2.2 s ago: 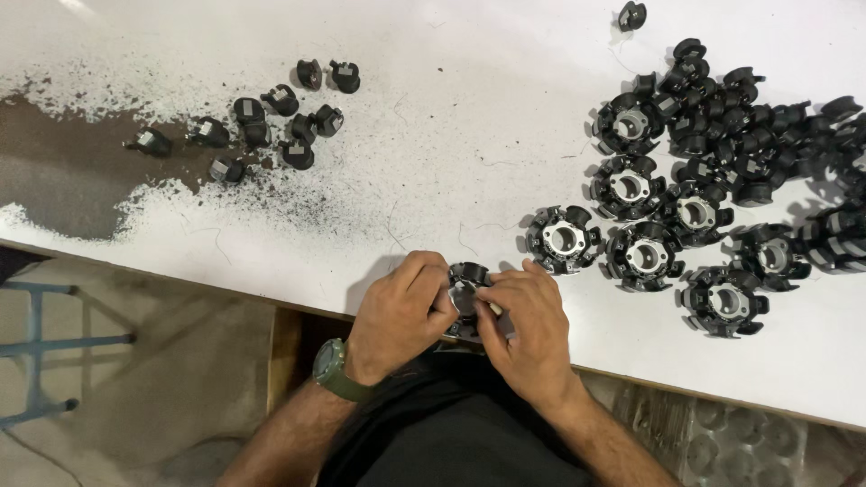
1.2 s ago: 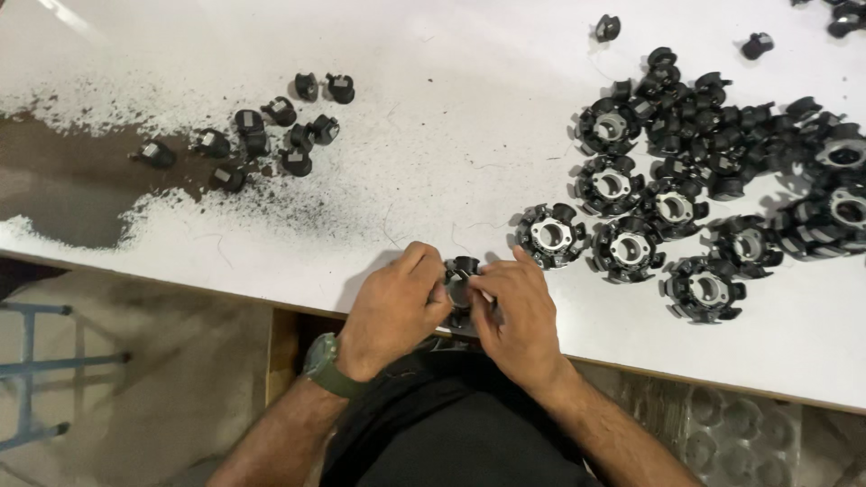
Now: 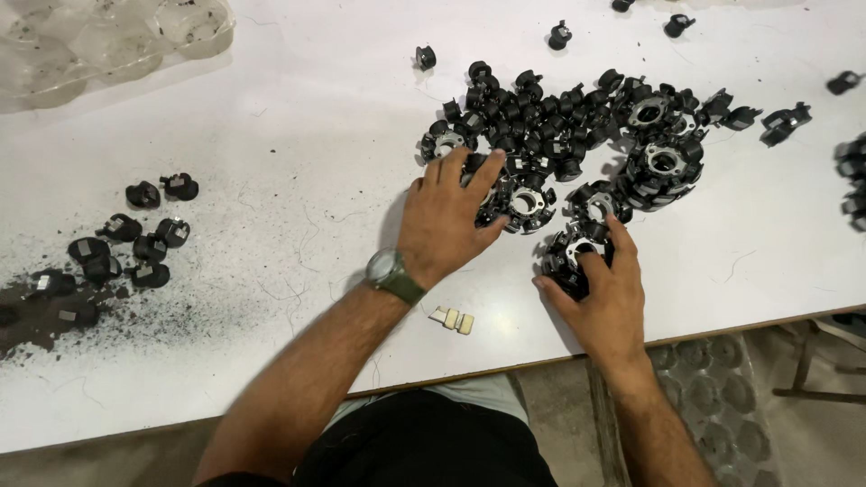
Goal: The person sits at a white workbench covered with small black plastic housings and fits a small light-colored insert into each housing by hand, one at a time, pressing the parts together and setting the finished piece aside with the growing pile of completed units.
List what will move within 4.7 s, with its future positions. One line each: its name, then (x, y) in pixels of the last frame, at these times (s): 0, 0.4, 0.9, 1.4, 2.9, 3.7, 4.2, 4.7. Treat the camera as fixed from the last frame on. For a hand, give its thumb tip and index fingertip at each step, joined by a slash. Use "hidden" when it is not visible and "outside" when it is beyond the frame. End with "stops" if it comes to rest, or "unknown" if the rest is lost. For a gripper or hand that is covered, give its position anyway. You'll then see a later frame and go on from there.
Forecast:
black stator ring with metal hub: (476, 180) (447, 210) (556, 307) (649, 286) hidden hidden hidden hidden
black stator ring with metal hub: (582, 256) (639, 213) (653, 277) (718, 255) hidden hidden hidden hidden
large heap of black plastic housings: (534, 119) (534, 119) (534, 119) (534, 119) (534, 119) (534, 119) (551, 118) (688, 98)
left hand: (503, 224)/(497, 152) (470, 250)/(463, 172) (554, 358)/(589, 286) (597, 324)/(667, 235) (383, 355)/(350, 304) (386, 360)/(361, 314) (377, 363)/(352, 330) (386, 337)/(371, 308)
right hand: (539, 282)/(575, 260) (582, 239)/(626, 223) (597, 300)/(672, 262) (601, 302)/(664, 276) (405, 162)/(439, 144) (502, 200)/(504, 162) (427, 80)/(436, 80) (574, 74)/(572, 58)

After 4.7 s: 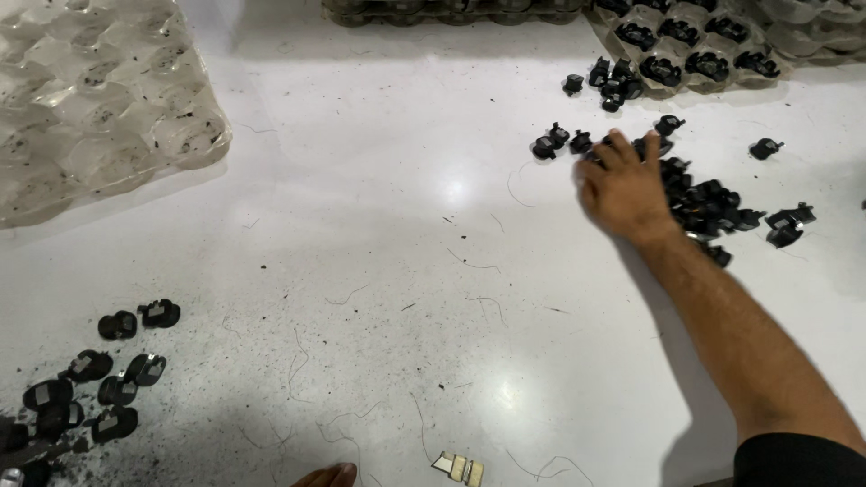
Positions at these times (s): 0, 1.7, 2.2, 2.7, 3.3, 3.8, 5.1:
small blade with taped handle: (460, 468) (460, 468) (460, 468) outside outside outside (483, 429)
large heap of black plastic housings: (687, 196) (793, 158) (749, 193) (749, 193) hidden hidden hidden
right hand: (570, 173)/(567, 156) (697, 100)/(714, 79) (633, 337)/(624, 310) (527, 352)/(560, 283) outside outside (483, 431)/(491, 402)

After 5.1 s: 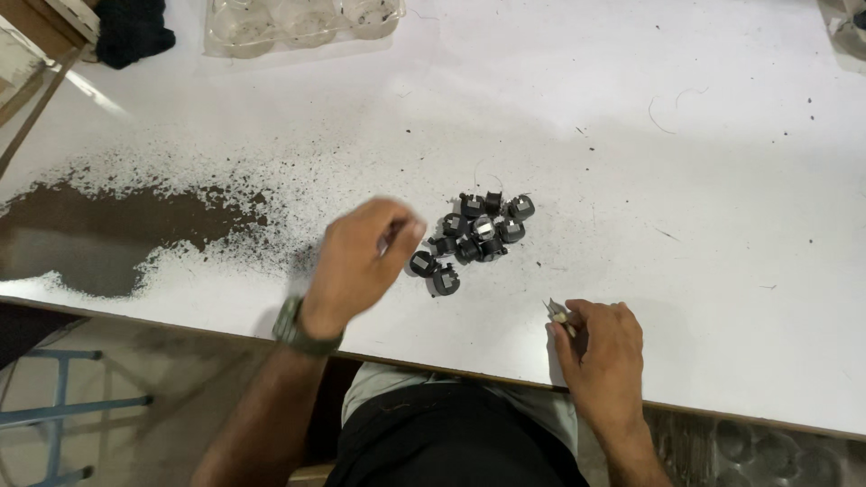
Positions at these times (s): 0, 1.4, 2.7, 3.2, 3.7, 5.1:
small blade with taped handle: (560, 315) (528, 319) (529, 311) (546, 337) (515, 374) hidden
black plastic housing: (444, 280) (498, 333) (504, 323) (496, 333) stops
left hand: (429, 232)/(424, 229) (472, 356)/(475, 340) (475, 338)/(499, 293) (488, 366)/(474, 346) (483, 357)/(483, 349) (474, 355)/(474, 344)
right hand: (553, 327)/(568, 306) (494, 358)/(513, 327) (500, 350)/(518, 324) (517, 364)/(531, 346) (503, 374)/(509, 358) (502, 375)/(498, 362)

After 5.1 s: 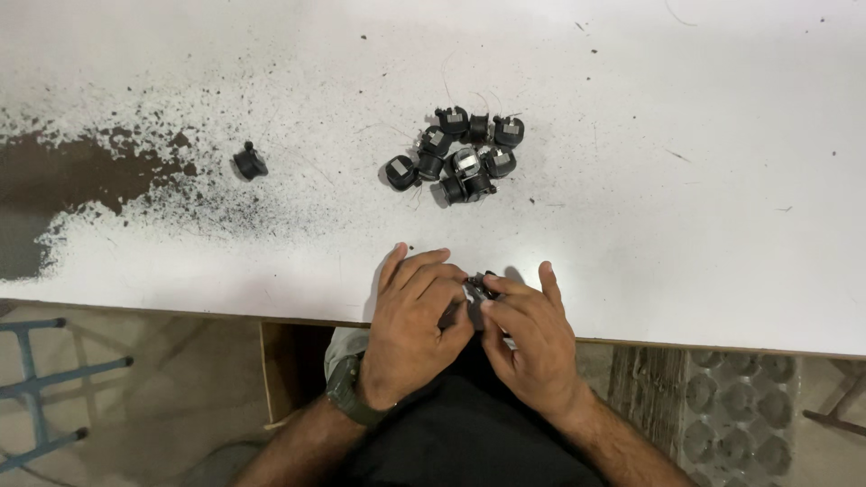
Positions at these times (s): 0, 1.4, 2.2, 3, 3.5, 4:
small blade with taped handle: hidden (511, 280) (506, 278) (507, 327) (568, 276) (514, 267)
black plastic housing: (484, 285) (484, 295) (486, 295) (498, 293) (558, 246) (611, 205)
black plastic housing: (453, 189) (453, 189) (453, 189) (453, 189) (453, 189) (450, 254)
left hand: (462, 305)/(461, 293) (461, 308)/(463, 285) (461, 297)/(463, 288) (481, 305)/(474, 299) (470, 240)/(443, 225) (435, 271)/(439, 243)
right hand: (492, 321)/(488, 311) (478, 318)/(500, 295) (475, 319)/(496, 292) (497, 334)/(505, 320) (553, 278)/(560, 264) (498, 308)/(500, 277)

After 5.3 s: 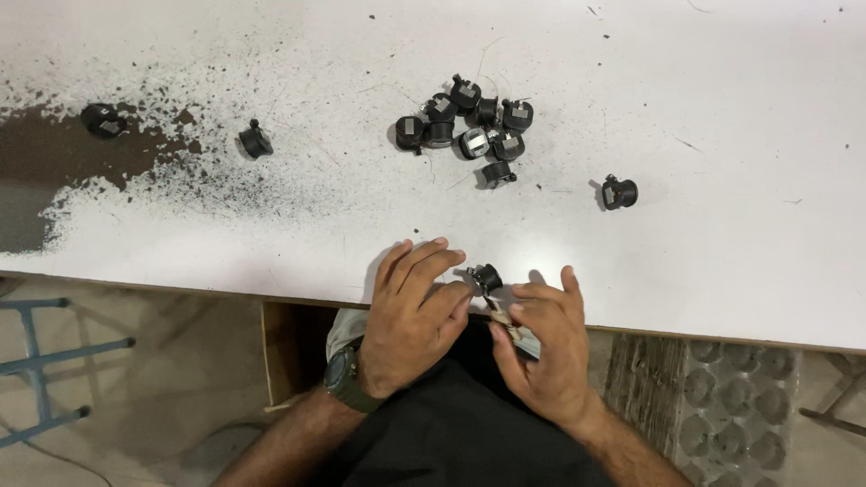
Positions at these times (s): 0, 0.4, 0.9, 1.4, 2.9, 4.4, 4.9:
small blade with taped handle: (501, 317) (499, 313) (497, 312) hidden (502, 256) (496, 318) (498, 297)
left hand: (463, 300)/(463, 293) (469, 298)/(466, 294) (468, 294)/(465, 291) (467, 297)/(469, 291) (455, 289)/(455, 275) (468, 292)/(461, 284) (480, 290)/(474, 281)
right hand: (496, 322)/(506, 307) (491, 317)/(499, 304) (493, 317)/(498, 308) (489, 316)/(489, 310) (472, 296)/(488, 268) (487, 320)/(494, 309) (497, 310)/(503, 295)

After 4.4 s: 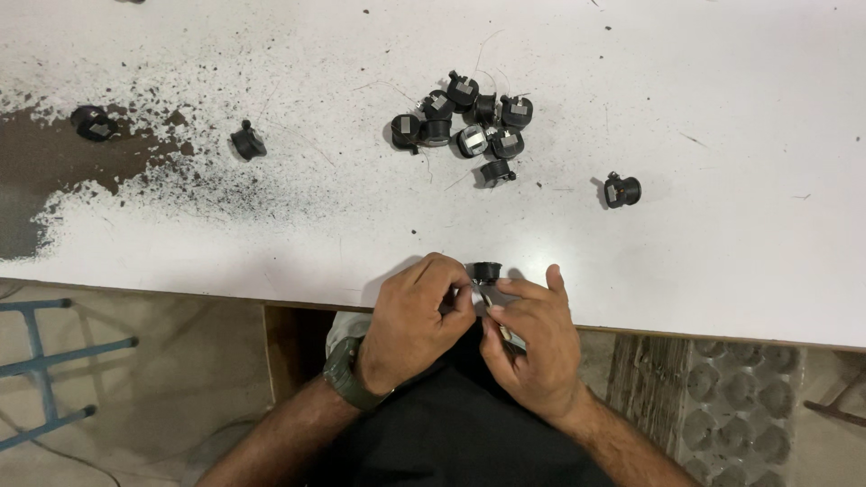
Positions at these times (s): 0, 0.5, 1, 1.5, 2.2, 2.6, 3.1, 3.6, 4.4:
small blade with taped handle: (497, 318) (498, 296) (560, 247) (518, 247) (528, 307) (507, 308) (502, 305) (503, 305) (543, 282)
black plastic housing: (486, 275) (498, 276) (764, 206) stops
black plastic housing: (495, 172) (495, 172) (494, 214) (497, 272) (497, 275) (496, 273) (496, 273) (492, 272) (489, 267)
left hand: (468, 292)/(461, 285) (480, 290)/(474, 281) (484, 229)/(487, 200) (484, 280)/(483, 273) (484, 301)/(486, 282) (477, 288)/(476, 277) (481, 300)/(480, 294) (478, 290)/(476, 284) (475, 291)/(460, 263)
right hand: (487, 320)/(494, 310) (497, 310)/(504, 295) (541, 283)/(544, 260) (488, 293)/(503, 262) (517, 310)/(530, 296) (500, 312)/(509, 300) (497, 314)/(505, 304) (498, 317)/(507, 310) (528, 297)/(525, 286)

